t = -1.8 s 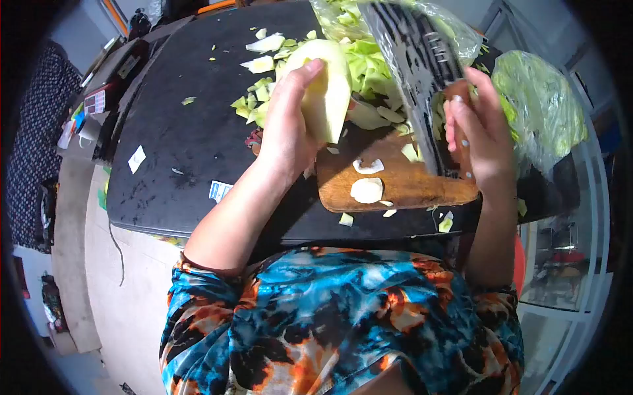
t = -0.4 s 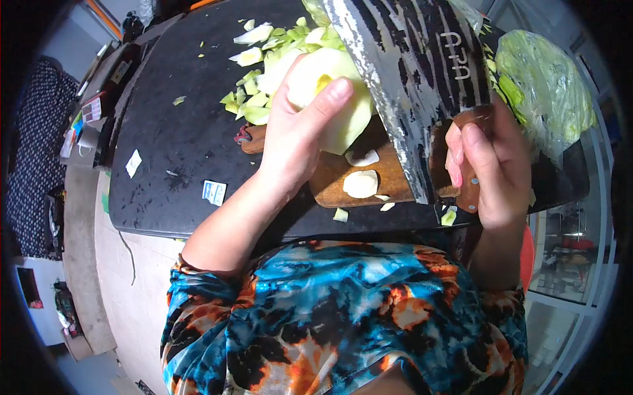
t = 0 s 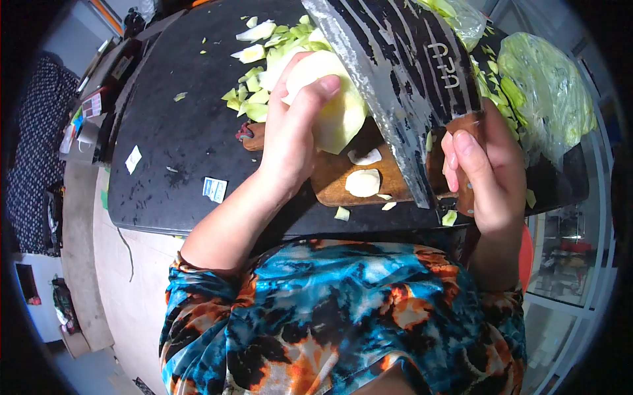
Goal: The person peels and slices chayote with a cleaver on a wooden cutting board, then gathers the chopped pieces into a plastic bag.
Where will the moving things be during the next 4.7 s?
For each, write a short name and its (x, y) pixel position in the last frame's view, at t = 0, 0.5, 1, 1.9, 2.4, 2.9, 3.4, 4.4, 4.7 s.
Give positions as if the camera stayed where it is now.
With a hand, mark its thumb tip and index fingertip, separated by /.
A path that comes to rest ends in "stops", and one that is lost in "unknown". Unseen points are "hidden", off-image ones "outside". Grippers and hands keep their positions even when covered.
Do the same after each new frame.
cleaver with wooden handle: (413, 89) (423, 90) (422, 90) (393, 99) (390, 94) (374, 96) (379, 90) (386, 92) (385, 96)
peeled chayote: (328, 101) (338, 101) (340, 102) (352, 116) (345, 111) (337, 100) (348, 117) (353, 131) (355, 133)
left hand: (333, 84)/(336, 67) (345, 92)/(339, 62) (350, 93)/(343, 63) (323, 63)/(359, 66) (334, 66)/(351, 63) (318, 65)/(322, 48) (293, 74)/(336, 63) (333, 70)/(368, 79) (337, 75)/(365, 78)
right hand: (459, 132)/(447, 126) (468, 136)/(458, 122) (465, 130)/(453, 120) (418, 113)/(415, 123) (412, 103)/(410, 115) (397, 114)/(388, 113) (403, 100)/(400, 109) (407, 113)/(404, 119) (403, 119)/(402, 126)

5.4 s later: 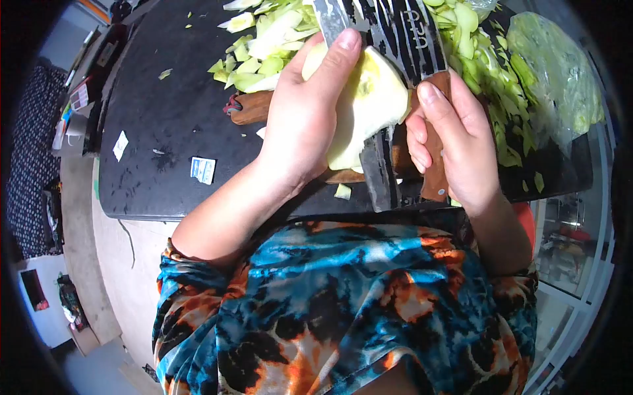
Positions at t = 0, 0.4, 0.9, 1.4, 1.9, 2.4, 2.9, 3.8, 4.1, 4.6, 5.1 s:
cleaver with wooden handle: (401, 64) (395, 60) (406, 56) (429, 95) (407, 90) (398, 96) (385, 115) (419, 113) (411, 123) (401, 126) (390, 140)
peeled chayote: (364, 104) (360, 100) (384, 99) (394, 126) (392, 126) (391, 133) (385, 86) (363, 83) (373, 87) (383, 95) (380, 99)
left hand: (347, 31)/(367, 42) (339, 34)/(362, 44) (406, 134)/(402, 76) (405, 157)/(403, 114) (403, 153)/(406, 116) (418, 160)/outside (388, 154)/(399, 54) (352, 26)/(390, 56) (371, 38)/(404, 71) (391, 71)/(409, 96) (381, 61)/(402, 78)
right hand: (423, 89)/(416, 98) (419, 78)/(410, 94) (453, 80)/(450, 72) (490, 140)/(483, 95) (466, 131)/(463, 81) (446, 130)/(445, 86) (409, 132)/(424, 115) (482, 144)/(484, 106) (466, 145)/(475, 114) (451, 138)/(467, 123) (426, 152)/(436, 132)

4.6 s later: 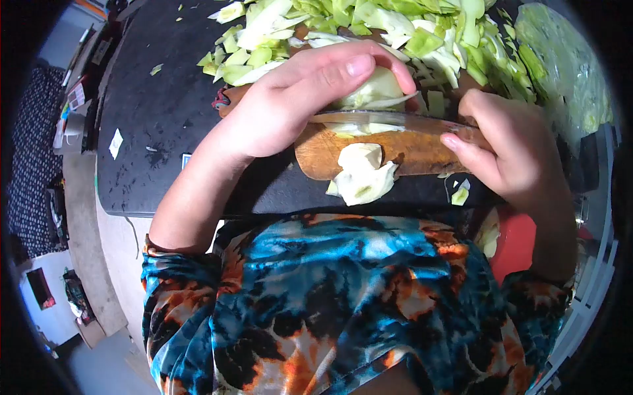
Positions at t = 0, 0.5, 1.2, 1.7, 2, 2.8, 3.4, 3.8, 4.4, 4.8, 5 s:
cleaver with wooden handle: (396, 121) (383, 137) (518, 49) (563, 79) (582, 107) outside (470, 24) (487, 54) (487, 67) (485, 69) (476, 70)
peeled chayote: (371, 89) (368, 92) (332, 57) (284, 48) (284, 48) (278, 46) (359, 44) (384, 54) (383, 93) (377, 97) (377, 99)
pale chayote core scraps: (362, 175) (362, 175) (362, 175) (379, 181) (378, 168) hidden hidden hidden hidden hidden hidden
left hand: (375, 61)/(403, 88) (364, 49)/(395, 67) (302, 20)/(319, 17) (375, 210)/(413, 174) (362, 212)/(391, 204) outside (381, 42)/(367, 21) (419, 67)/(401, 32) (352, 23)/(412, 71) (337, 20)/(405, 66) (332, 15)/(406, 85)
right hand: (452, 137)/(471, 120) (424, 151)/(435, 130) (534, 84)/(534, 51) (575, 121)/(595, 85) (589, 150)/(606, 128) outside (510, 50)/(495, 49) (524, 102)/(507, 85) (535, 114)/(524, 67) (532, 123)/(526, 74) (530, 128)/(523, 77)

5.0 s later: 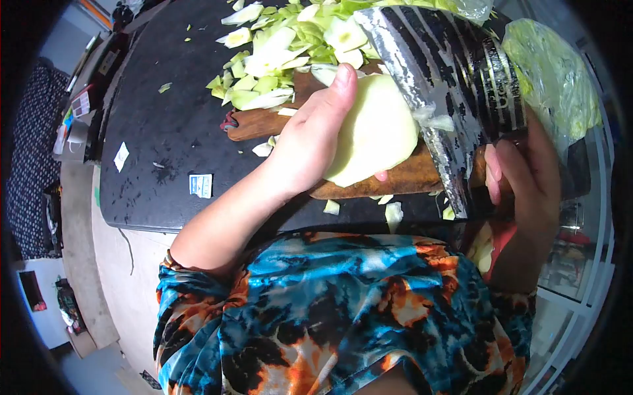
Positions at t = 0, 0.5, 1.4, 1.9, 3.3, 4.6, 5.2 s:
cleaver with wooden handle: (457, 99) (442, 101) (415, 81) (418, 95) (460, 98) stops
peeled chayote: (374, 128) (390, 135) (396, 126) (396, 126) (314, 45) (571, 243) hidden
left hand: (341, 59)/(398, 115) (428, 176)/(422, 130) (356, 109)/outside (382, 146)/(439, 54) (296, 41)/(295, 37) outside outside
right hand: (504, 144)/(499, 99) (488, 132)/(476, 93) (473, 127)/(465, 85) (457, 131)/(451, 98) (425, 65)/(391, 49) (565, 235)/(569, 245) (563, 148)/(576, 138)

